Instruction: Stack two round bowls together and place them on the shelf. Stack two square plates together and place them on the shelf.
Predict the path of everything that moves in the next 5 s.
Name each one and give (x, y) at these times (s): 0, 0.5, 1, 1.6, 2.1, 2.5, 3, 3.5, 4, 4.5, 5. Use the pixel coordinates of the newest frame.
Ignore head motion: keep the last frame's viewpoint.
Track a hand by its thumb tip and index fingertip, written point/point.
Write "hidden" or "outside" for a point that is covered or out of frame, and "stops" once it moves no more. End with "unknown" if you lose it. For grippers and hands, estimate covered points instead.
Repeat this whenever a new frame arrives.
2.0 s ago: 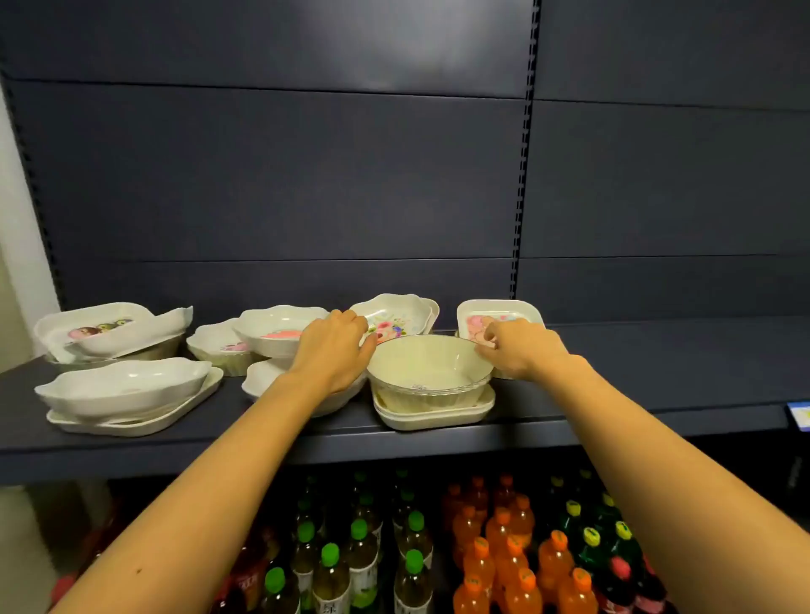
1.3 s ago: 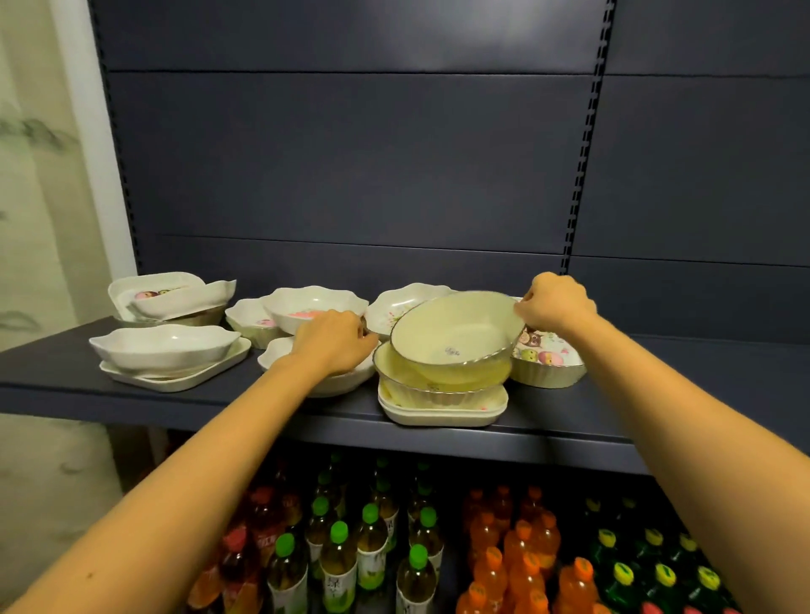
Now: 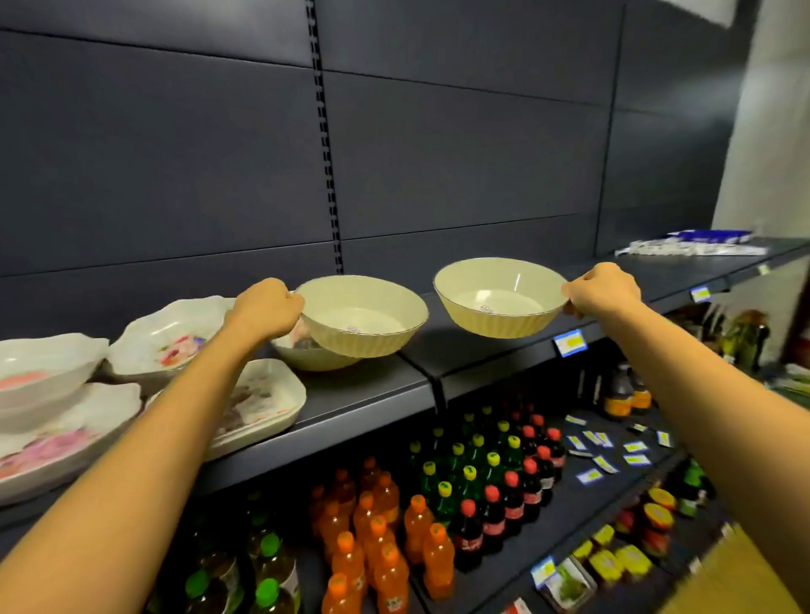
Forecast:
cream ribbed round bowl: (501, 296) (649, 281) (625, 267) (523, 267) (489, 294) stops
cream ribbed round bowl: (361, 315) (505, 305) (515, 298) (494, 310) stops
square plate with giraffe print: (253, 403) (253, 403) (253, 403) (253, 403) (253, 403) (253, 403) (253, 403) (253, 403) (228, 406) (252, 369) (266, 329)
square plate with orange print and lettering: (257, 434) (257, 434) (257, 434) (257, 434) (257, 434) (257, 434) (257, 434) (257, 434) (257, 434) (257, 434) (230, 410)
left hand: (289, 298)/(285, 324) (452, 291)/(459, 302) (481, 290)/(475, 305) (471, 279)/(461, 299) (452, 282)/(432, 280) (442, 296)/(416, 298) (365, 379)/(320, 380) (147, 489)/(85, 498) (138, 431)/(113, 465) (162, 414)/(141, 457) (131, 418)/(104, 451)
right hand: (570, 298)/(567, 307) (721, 272)/(724, 278) (686, 260)/(683, 265) (575, 260)/(574, 265) (540, 267)/(544, 272) (500, 274)/(479, 263) (435, 329)/(412, 321) (312, 367)/(308, 361) (283, 388)/(289, 379) (305, 330)/(318, 340) (333, 314)/(346, 335)

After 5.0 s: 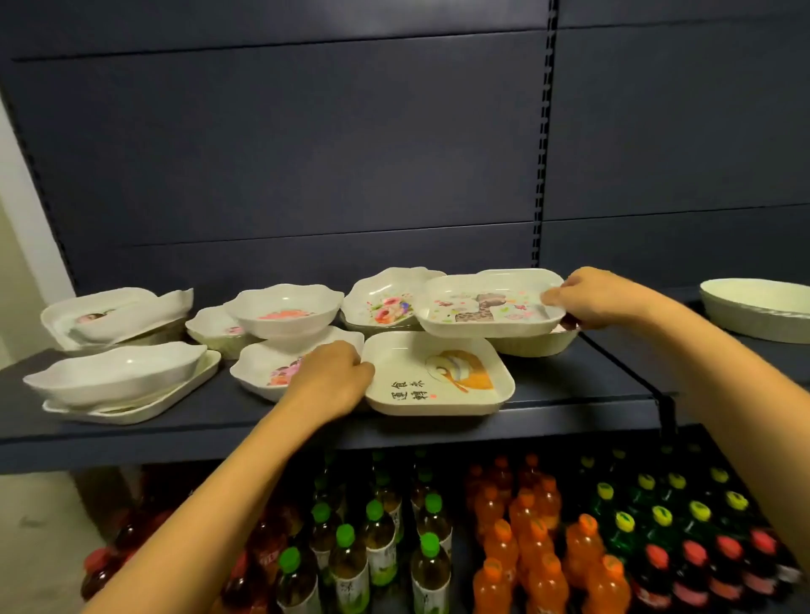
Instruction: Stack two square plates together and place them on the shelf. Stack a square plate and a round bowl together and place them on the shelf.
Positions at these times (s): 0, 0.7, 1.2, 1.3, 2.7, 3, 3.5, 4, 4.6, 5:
square plate with giraffe print: (489, 304) (801, 328) outside outside outside outside stops
square plate with orange print and lettering: (437, 373) (563, 328) outside outside outside stops
left hand: (363, 361)/(349, 383) (502, 309)/(490, 330) (771, 329)/(785, 345) outside outside outside outside/(809, 305) (723, 360)/(664, 361) (540, 355)/(498, 359) (485, 309)/(462, 326)
right hand: (547, 298)/(564, 324) outside outside outside outside outside outside (752, 313)/(706, 301) (609, 291)/(600, 296) (565, 292)/(577, 304)

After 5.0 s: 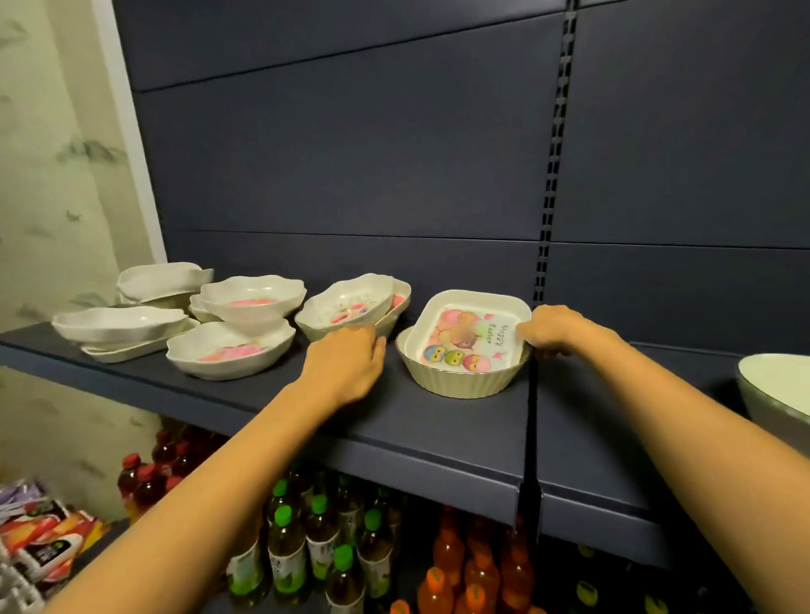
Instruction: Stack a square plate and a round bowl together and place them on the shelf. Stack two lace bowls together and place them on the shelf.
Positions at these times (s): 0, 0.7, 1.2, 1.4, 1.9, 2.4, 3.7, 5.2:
square plate with owl print: (468, 335) (527, 298) outside outside hidden outside outside outside
cream ribbed round bowl: (461, 379) (467, 355) (570, 346) (670, 362) outside outside outside outside
left hand: (384, 331)/(369, 344) (406, 329)/(397, 354) (482, 320)/(464, 350) (562, 323)/(556, 360) (750, 344)/(747, 381) (774, 357)/(736, 356) outside (233, 461)/(202, 436)
right hand: (527, 331)/(536, 349) (611, 292)/(613, 311) outside outside unknown

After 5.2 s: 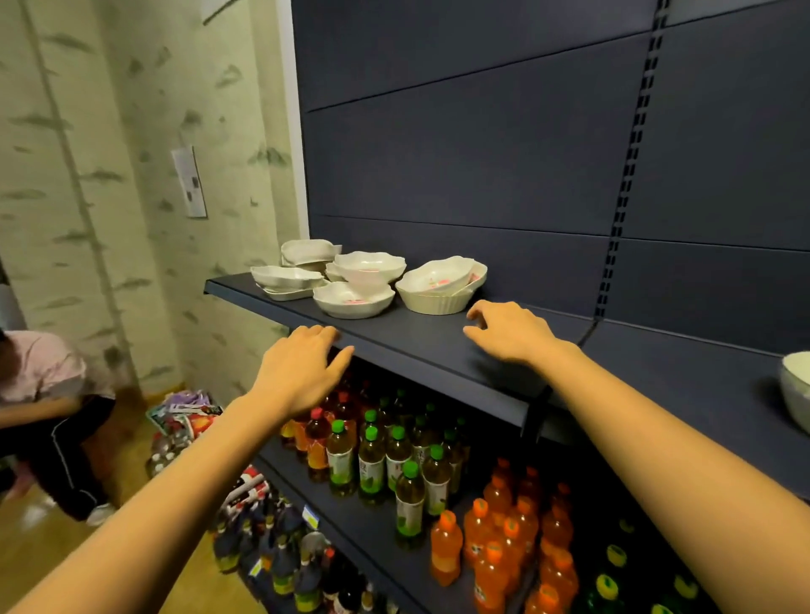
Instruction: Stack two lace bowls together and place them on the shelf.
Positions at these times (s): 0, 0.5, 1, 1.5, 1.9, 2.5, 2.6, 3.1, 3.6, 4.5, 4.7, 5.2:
lace bowl with multicolored flowers: (437, 276) (437, 276) (435, 276) (444, 251) (478, 272) (716, 391) outside hidden hidden hidden hidden hidden
lace bowl with pink flowers: (370, 268) (370, 268) (364, 265) (369, 267) (402, 245) (601, 277) (658, 296) outside outside hidden hidden hidden
left hand: (353, 343)/(337, 332) (346, 280)/(338, 278) (335, 249)/(328, 256) (336, 255)/(328, 262) (363, 233)/(362, 243) (519, 262)/(521, 274) (562, 278)/(559, 289) outside outside outside outside outside
right hand: (464, 325)/(467, 313) (462, 266)/(470, 273) (471, 269)/(470, 273) (483, 240)/(489, 255) (527, 279)/(522, 295) outside outside unknown

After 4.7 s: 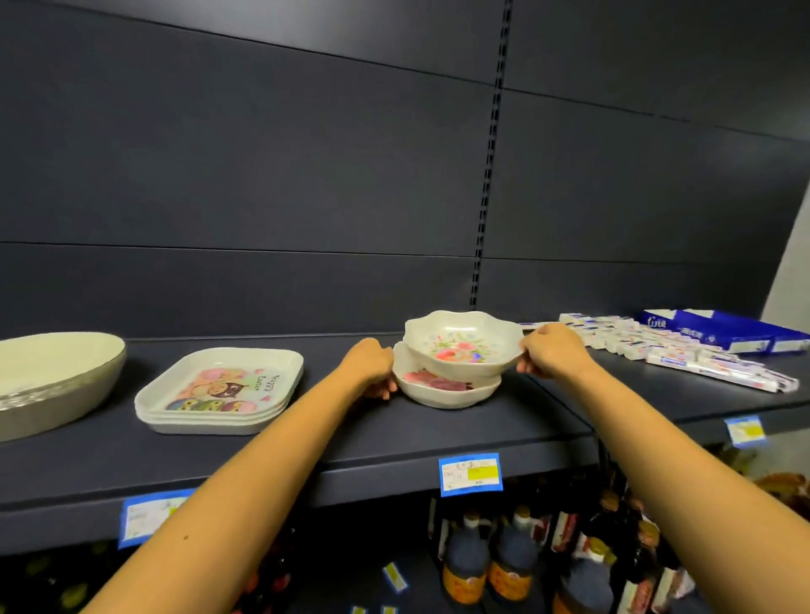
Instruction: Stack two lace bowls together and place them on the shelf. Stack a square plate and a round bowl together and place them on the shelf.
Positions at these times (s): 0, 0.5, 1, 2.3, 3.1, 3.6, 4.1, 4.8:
lace bowl with multicolored flowers: (463, 344) (418, 358) stops
lace bowl with pink flowers: (443, 385) (420, 391) stops
left hand: (383, 357)/(387, 384) (304, 316)/(281, 308) outside outside outside outside outside outside
right hand: (529, 352)/(516, 369) (440, 314)/(448, 304) (28, 365)/(31, 325) outside outside outside outside outside

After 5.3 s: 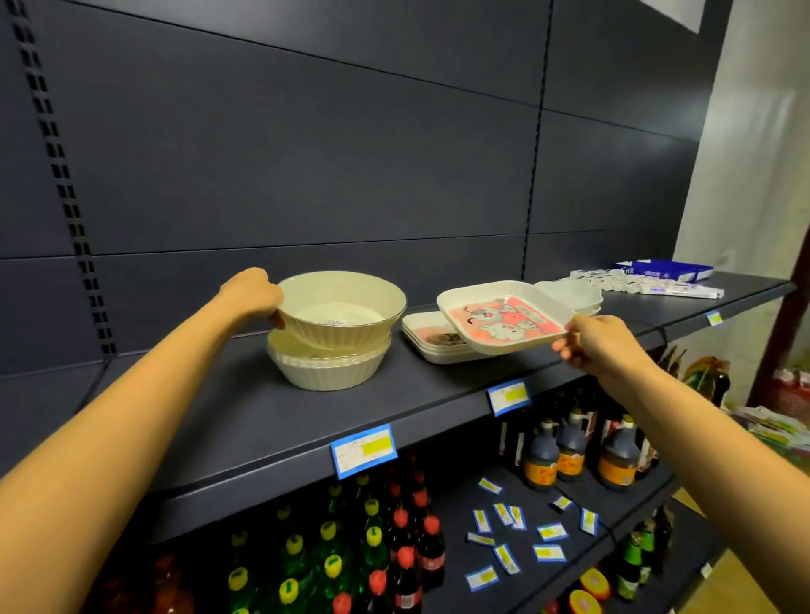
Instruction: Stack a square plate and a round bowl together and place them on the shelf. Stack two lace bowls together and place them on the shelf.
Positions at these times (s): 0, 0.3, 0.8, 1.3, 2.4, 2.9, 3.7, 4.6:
square plate with pink cartoon print: (506, 317) (481, 313) (452, 321) (454, 330) stops
cream ribbed round bowl: (339, 310) (334, 323) (342, 335) stops
left hand: (270, 314)/(268, 320) (270, 317)/(273, 325) (329, 297)/(311, 287) (321, 342)/(289, 325) unknown
right hand: (569, 327)/(554, 333) (536, 318)/(527, 323) (502, 317)/(494, 327) (438, 308)/(419, 297) outside outside outside outside

